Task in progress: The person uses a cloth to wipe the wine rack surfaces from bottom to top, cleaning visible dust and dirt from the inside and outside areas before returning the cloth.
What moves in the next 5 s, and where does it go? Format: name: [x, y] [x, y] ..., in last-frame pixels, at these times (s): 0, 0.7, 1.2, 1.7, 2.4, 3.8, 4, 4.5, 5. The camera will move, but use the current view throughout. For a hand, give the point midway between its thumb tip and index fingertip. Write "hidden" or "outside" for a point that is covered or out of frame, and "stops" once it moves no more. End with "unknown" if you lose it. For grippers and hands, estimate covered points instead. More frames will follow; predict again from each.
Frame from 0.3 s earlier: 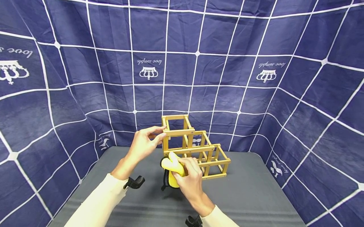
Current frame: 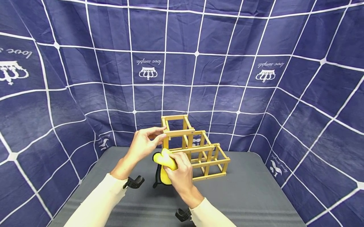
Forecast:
yellow and black cleaning cloth: [164, 168] [194, 161] [207, 160] [171, 164] [176, 155] [183, 155] [199, 149] [194, 150] [195, 149]
right hand: [164, 160] [197, 154] [210, 152] [171, 157] [174, 143] [184, 144] [202, 139] [189, 139] [190, 137]

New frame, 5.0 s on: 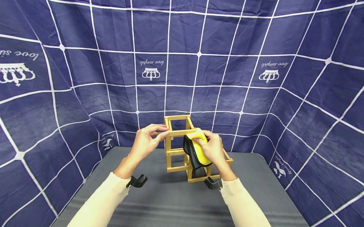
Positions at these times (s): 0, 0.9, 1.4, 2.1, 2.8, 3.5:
yellow and black cleaning cloth: [197, 149] [194, 132] [188, 132] [199, 135] [214, 146] [204, 178]
right hand: [192, 138] [177, 133] [171, 133] [197, 131] [217, 141] [202, 178]

